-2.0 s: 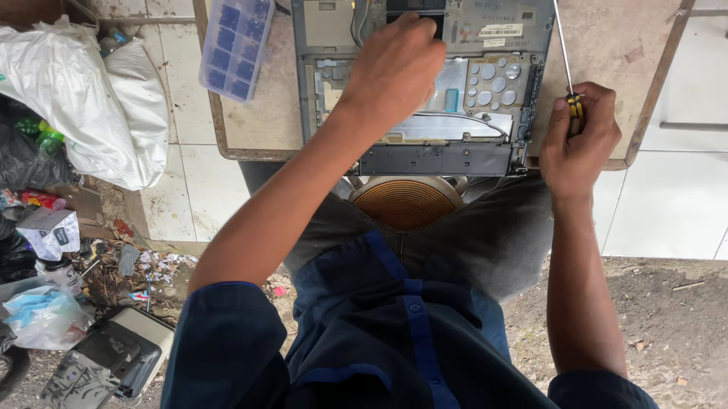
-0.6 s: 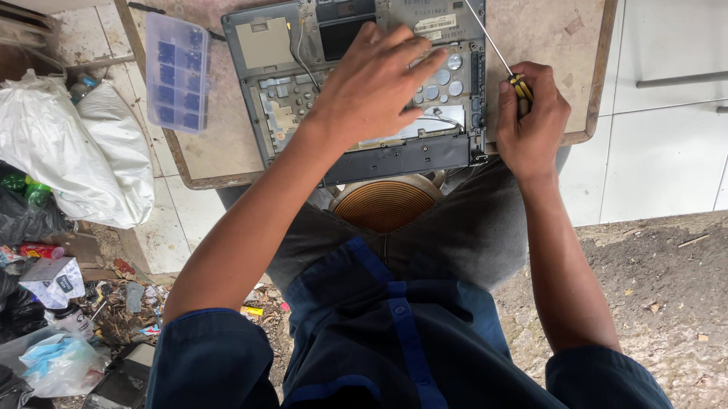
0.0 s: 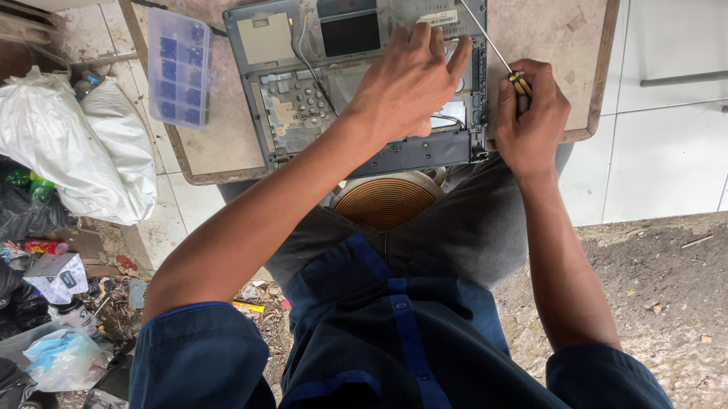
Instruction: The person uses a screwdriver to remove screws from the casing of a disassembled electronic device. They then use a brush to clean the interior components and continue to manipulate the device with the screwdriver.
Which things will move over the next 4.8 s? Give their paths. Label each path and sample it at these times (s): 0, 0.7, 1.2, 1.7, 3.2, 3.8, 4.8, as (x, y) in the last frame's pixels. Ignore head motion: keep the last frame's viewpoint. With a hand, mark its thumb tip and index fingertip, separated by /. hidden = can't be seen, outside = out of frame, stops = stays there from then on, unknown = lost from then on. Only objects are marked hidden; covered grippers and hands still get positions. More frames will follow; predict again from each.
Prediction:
yellow and black screwdriver: (515, 77) (522, 75) (503, 115) (489, 132) (533, 78) (588, 101) (595, 95)
small wooden-handled brush: hidden hidden hidden hidden (510, 155) (559, 163) hidden
left hand: (414, 103)/(463, 35) (488, 138)/(485, 69) (468, 121)/(466, 52) (474, 115)/(462, 44) (465, 113)/(493, 76) (465, 112)/(476, 87) (508, 113)/(517, 115)
right hand: (508, 80)/(513, 72) (515, 79)/(518, 72) (479, 113)/(491, 119) (481, 119)/(499, 136) (536, 78)/(520, 93) (584, 99)/(595, 98) (605, 76)/(618, 78)

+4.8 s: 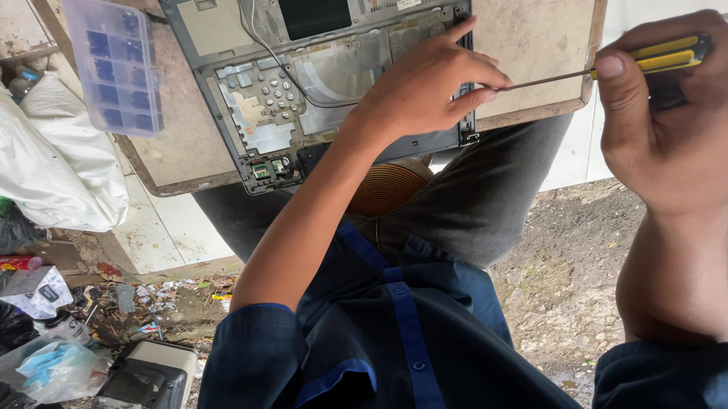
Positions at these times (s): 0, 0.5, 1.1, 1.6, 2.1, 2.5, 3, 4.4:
yellow and black screwdriver: (598, 70) (593, 78) (572, 110) (574, 115) (518, 109) (533, 106) (537, 108) (555, 96)
left hand: (499, 91)/(508, 92) (500, 90)/(507, 95) (516, 103)/(511, 105) (508, 104)/(507, 101) (506, 110)/(520, 101) (485, 87)/(511, 104) (514, 106)/(489, 117) (541, 102)/(546, 97)
right hand: (610, 48)/(623, 48) (603, 57)/(621, 57) (562, 109)/(561, 107) (542, 156)/(541, 89) (538, 126)/(534, 121) (564, 120)/(541, 100) (617, 120)/(621, 154) (572, 88)/(526, 70)

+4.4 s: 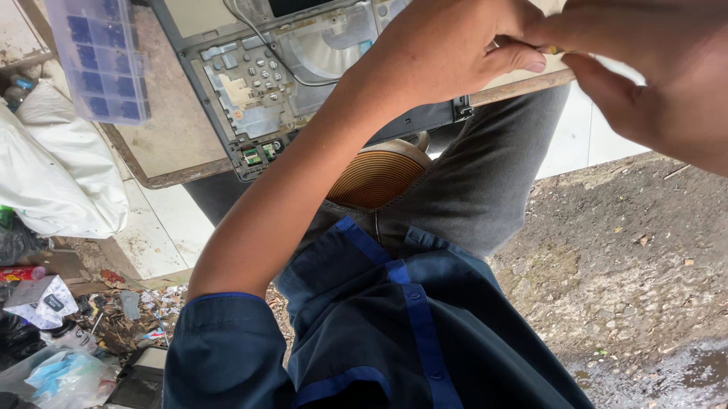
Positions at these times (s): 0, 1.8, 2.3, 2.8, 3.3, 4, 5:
yellow and black screwdriver: (551, 49) hidden outside (703, 124) (701, 118) (706, 138) (701, 136)
small wooden-handled brush: hidden hidden (694, 147) (650, 185) (640, 182) (651, 192) (645, 193)
left hand: (536, 62)/(541, 57) outside (575, 89)/(602, 39) (568, 88)/(583, 52) (557, 42)/(559, 53) (559, 36)/(585, 12) (563, 22)/(553, 31)

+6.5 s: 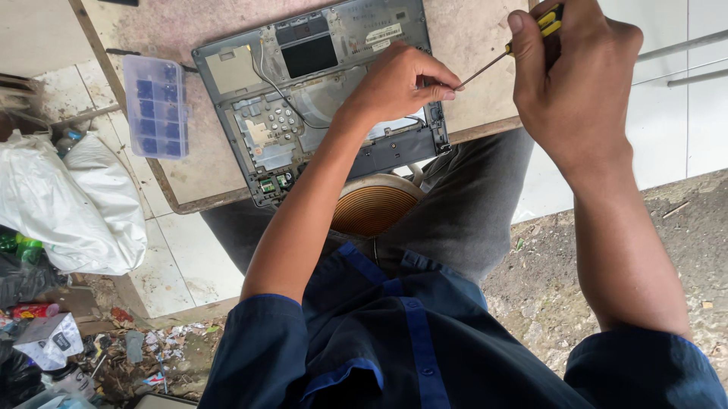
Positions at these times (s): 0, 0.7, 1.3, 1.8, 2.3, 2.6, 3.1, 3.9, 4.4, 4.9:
yellow and black screwdriver: (511, 49) (504, 53) (509, 88) (480, 90) (485, 84) (488, 81) (494, 75) hidden hidden (486, 92)
left hand: (456, 98)/(459, 88) (452, 95)/(458, 89) (490, 100)/(498, 92) (476, 93)/(477, 99) (486, 90)/(482, 93) (479, 99)/(479, 93) (482, 94)/(469, 92) (477, 112)/(466, 113) (472, 92)/(446, 100) (477, 101)/(476, 99)
right hand: (520, 14)/(534, 21) (506, 23)/(526, 34) (504, 87)/(500, 86) (501, 90)/(485, 91) (499, 51)/(521, 50) (506, 79)/(473, 76) (527, 61)/(519, 66) (469, 123)/(453, 85) (539, 60)/(527, 77) (534, 86)/(492, 79)

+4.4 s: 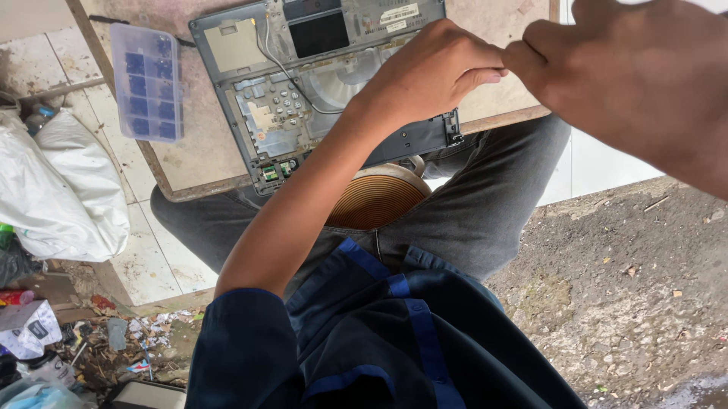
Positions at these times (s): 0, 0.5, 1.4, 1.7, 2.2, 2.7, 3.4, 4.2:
yellow and black screwdriver: hidden (518, 75) (538, 70) (548, 56) (542, 65) (536, 74) (564, 57) (518, 37)
left hand: (503, 74)/(475, 82) (505, 85)/(504, 82) (512, 78)/(515, 80) (511, 78)/(491, 73) (514, 93)/(510, 92) (514, 82)/(505, 88) (511, 83)/(502, 76) (510, 64)/(505, 54)
right hand: (582, 42)/(567, 60) (572, 71)/(526, 61) (523, 96)/(526, 46) (523, 61)/(542, 66) (555, 75)/(562, 89) (556, 59)/(557, 98) (532, 51)/(559, 74) (644, 1)/(657, 16)

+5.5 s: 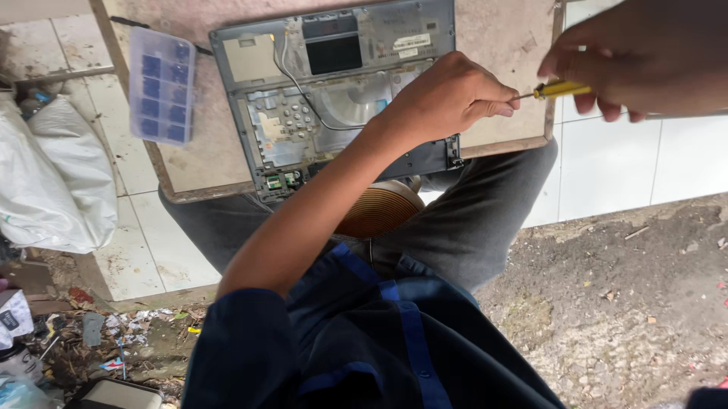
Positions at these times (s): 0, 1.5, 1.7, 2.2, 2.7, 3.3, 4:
yellow and black screwdriver: (543, 92) hidden (517, 115) (519, 114) (528, 109) (537, 102) (549, 94)
left hand: (514, 110)/(518, 106) (512, 132)/(481, 133) (517, 123)/(493, 123) (514, 129)/(524, 116) (512, 112)/(509, 116) (499, 113)/(508, 114) (506, 109)/(512, 107)
right hand: (562, 61)/(546, 88) (575, 116)/(556, 137) (517, 135)/(527, 108) (572, 109)/(567, 118) (545, 109)/(548, 120) (543, 103)/(496, 93) (530, 104)/(536, 76)

